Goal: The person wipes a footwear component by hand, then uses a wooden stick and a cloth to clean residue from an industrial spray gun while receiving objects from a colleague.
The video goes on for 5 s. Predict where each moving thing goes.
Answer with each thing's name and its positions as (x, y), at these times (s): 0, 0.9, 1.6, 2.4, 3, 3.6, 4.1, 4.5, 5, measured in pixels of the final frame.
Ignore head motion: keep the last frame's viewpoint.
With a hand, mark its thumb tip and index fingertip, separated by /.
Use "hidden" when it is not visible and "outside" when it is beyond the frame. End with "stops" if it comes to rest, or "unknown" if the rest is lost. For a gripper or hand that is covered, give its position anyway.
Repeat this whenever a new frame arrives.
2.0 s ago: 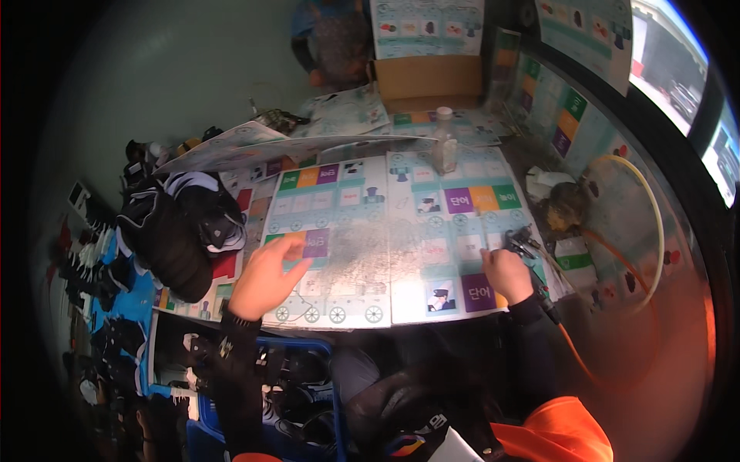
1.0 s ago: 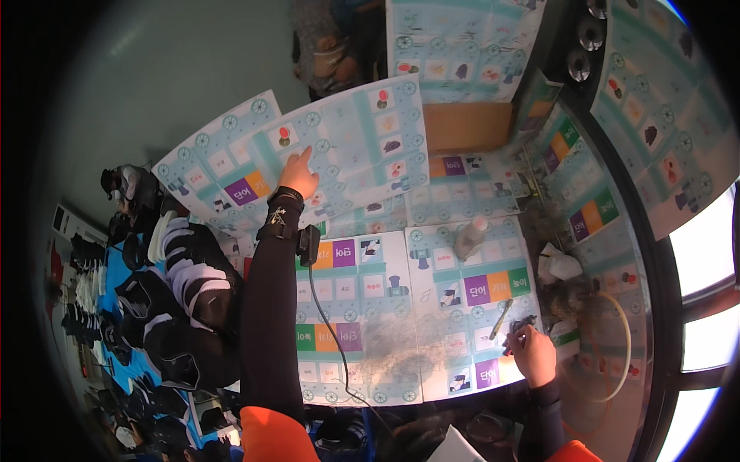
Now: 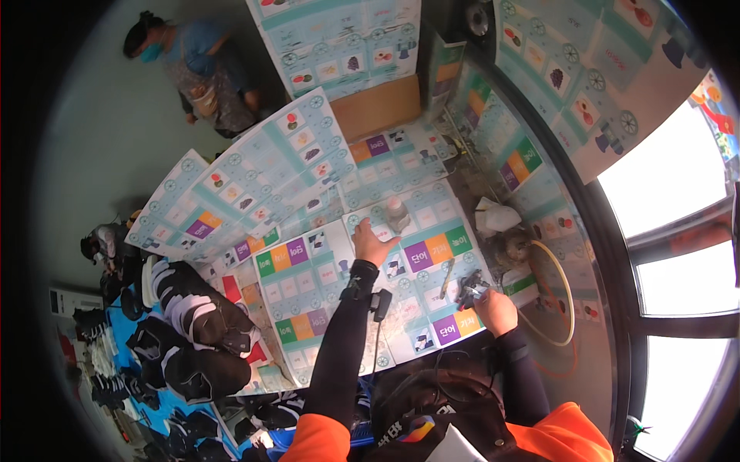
clear plastic bottle: (397, 216) (368, 278) (354, 293) (385, 311) (381, 322) (399, 308) (393, 306) (386, 303) (385, 306)
small white bottle cap: (394, 204) (400, 270) hidden hidden hidden (418, 283) (435, 248) (444, 228) (444, 228)
wooden stick brush: (446, 278) (446, 278) (446, 278) (446, 278) (446, 278) (446, 278) (446, 278) (444, 264) (426, 285)
left hand: (397, 239)/(366, 217) (368, 293)/(346, 269) (346, 374)/(334, 368) (399, 324)/(364, 318) (398, 332)/(370, 321) (403, 320)/(383, 302) (399, 319)/(380, 304) (392, 319)/(371, 303) (387, 322)/(369, 302)
right hand: (475, 302)/(485, 303) (388, 293)/(397, 270) (399, 265)/(400, 262) (397, 294)/(398, 278) (403, 309)/(391, 285) (424, 288)/(414, 278) (448, 227)/(456, 215) (440, 277)/(451, 273) (432, 285)/(427, 280)

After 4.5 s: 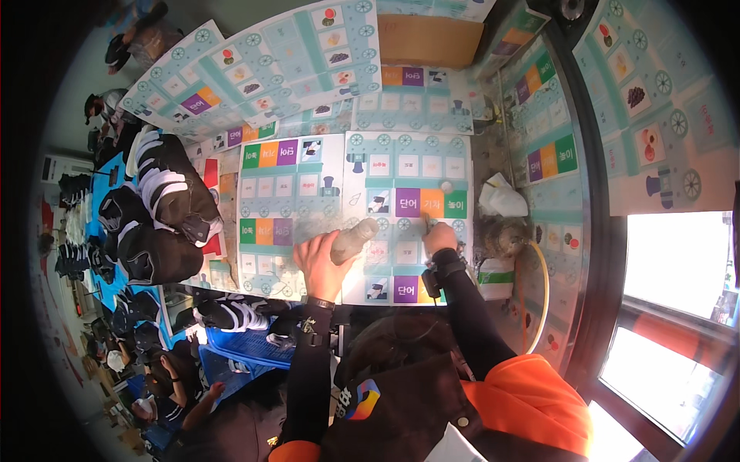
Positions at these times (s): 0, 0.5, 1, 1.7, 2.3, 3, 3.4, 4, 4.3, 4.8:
clear plastic bottle: (350, 240) (348, 243) (351, 245) (366, 243) (368, 244) (379, 203) (365, 150) (378, 150) stops
wooden stick brush: (428, 223) (397, 237) (397, 244) (394, 241) (396, 243) (427, 218) (467, 214) (499, 240) (499, 248) (363, 234)
metal spray gun with hoses: (444, 267) (444, 267) (444, 267) (444, 267) (444, 267) (444, 267) (444, 267) (437, 269) (436, 256) (352, 270)
left hand: (352, 259)/(336, 235) (345, 260)/(334, 232) (341, 262)/(339, 233) (344, 257)/(352, 227) (345, 255)/(356, 227) (367, 218)/(368, 187) (375, 164)/(356, 145) (450, 288)/(442, 305) (443, 272)/(438, 283) (372, 284)/(371, 291)
right hand: (419, 234)/(431, 235) (406, 240)/(403, 232) (407, 248)/(403, 241) (407, 249)/(400, 238) (411, 253)/(402, 241) (436, 222)/(432, 225) (475, 225)/(467, 228) (498, 247)/(491, 248) (495, 258)/(491, 258) (371, 242)/(369, 232)

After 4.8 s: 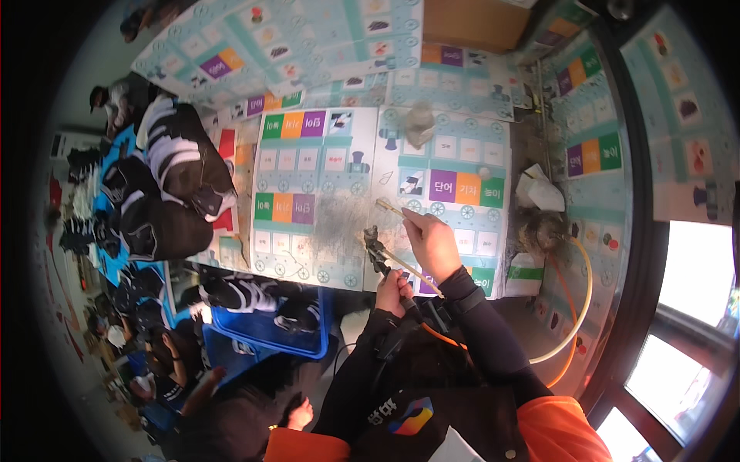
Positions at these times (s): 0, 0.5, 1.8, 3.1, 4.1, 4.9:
wooden stick brush: (402, 214) (380, 235) (381, 237) (388, 244) stops
left hand: (397, 269)/(396, 277) (405, 275)/(403, 284) (409, 283)/(408, 291) stops
right hand: (406, 223)/(406, 212) (391, 248)/(380, 233) (393, 250)/(382, 232) (400, 261)/(389, 241) stops

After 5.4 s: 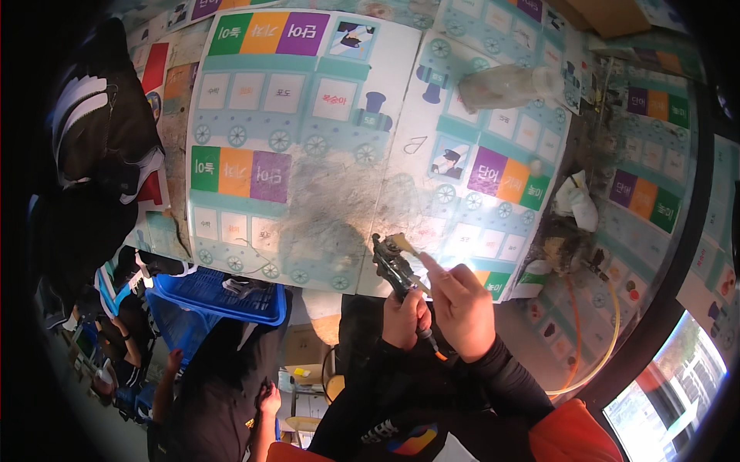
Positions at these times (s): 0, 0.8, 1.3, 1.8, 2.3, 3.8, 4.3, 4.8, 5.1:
wooden stick brush: (419, 254) (418, 257) (414, 252) (418, 261) (419, 247) (434, 236) (412, 247) (406, 251) (409, 240)
right hand: (431, 290)/(422, 258) (436, 286)/(423, 257) (432, 287)/(421, 257) (436, 289)/(426, 260) (434, 278)/(424, 248) (448, 270)/(439, 237) (426, 276)/(420, 247) (424, 282)/(415, 251) (428, 275)/(418, 243)

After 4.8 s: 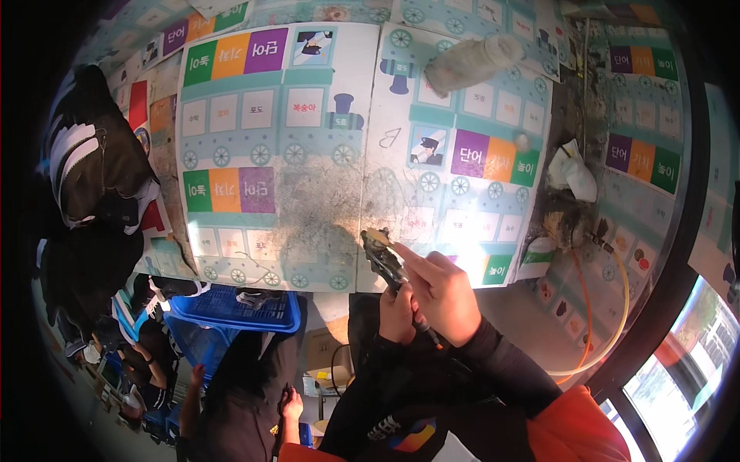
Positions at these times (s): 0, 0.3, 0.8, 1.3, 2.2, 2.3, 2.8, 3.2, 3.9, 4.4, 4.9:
clear plastic bottle: (471, 64) (471, 64) (471, 64) (471, 64) (471, 64) (471, 64) (471, 64) (471, 64) (471, 64) (494, 69) (564, 196)
small white bottle cap: (521, 141) (521, 141) (521, 141) (521, 141) (521, 141) (521, 141) (521, 141) (521, 141) (551, 105) (581, 66) (610, 177)
wooden stick brush: (393, 245) (396, 233) (405, 241) (404, 252) (438, 198) (530, 188) (530, 126) hidden hidden hidden hidden
metal spray gun with hoses: (384, 261) (388, 259) (390, 261) (388, 262) (386, 260) (408, 264) (496, 234) (475, 206) (538, 265) stops
left hand: (410, 283)/(413, 292) (415, 283)/(413, 294) (416, 284)/(415, 292) (413, 281)/(414, 293) (407, 274)/(408, 285) (415, 263)/(417, 274) (473, 232)/(458, 232) (449, 223)/(436, 207) (428, 122)/(392, 77) (468, 93)/(450, 51) (473, 178)/(470, 117)
right hand: (416, 274)/(401, 244) (420, 267)/(405, 235) (422, 277)/(411, 242) (421, 283)/(409, 251) (455, 233)/(452, 201) (538, 207)/(537, 192) (535, 132)/(527, 133) (555, 68)/(554, 70) (489, 140)/(505, 125) (582, 86)/(599, 80) (601, 198)/(616, 161)

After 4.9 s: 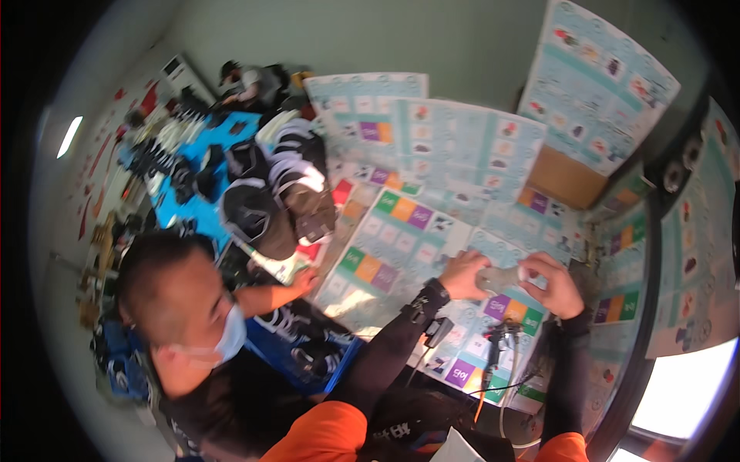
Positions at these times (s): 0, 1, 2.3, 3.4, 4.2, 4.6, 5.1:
clear plastic bottle: (498, 278) (515, 277) (423, 247) (447, 256) stops
small white bottle cap: (524, 274) (542, 274) (412, 236) (440, 244) stops
metal spray gun with hoses: (497, 340) (497, 340) (497, 340) (509, 316) (515, 312) (511, 314) (510, 319)
left hand: (481, 294)/(484, 265) (480, 284)/(493, 253) (450, 329)/(446, 317) (510, 354)/(511, 339) (491, 346)/(497, 359) (489, 346)/(491, 362) (489, 354)/(484, 362)
right hand: (522, 285)/(521, 264) (527, 284)/(545, 283) (501, 344)/(503, 343) (494, 361)/(510, 347) (542, 327)/(532, 322) (534, 328)/(530, 324) (533, 329)/(524, 332)

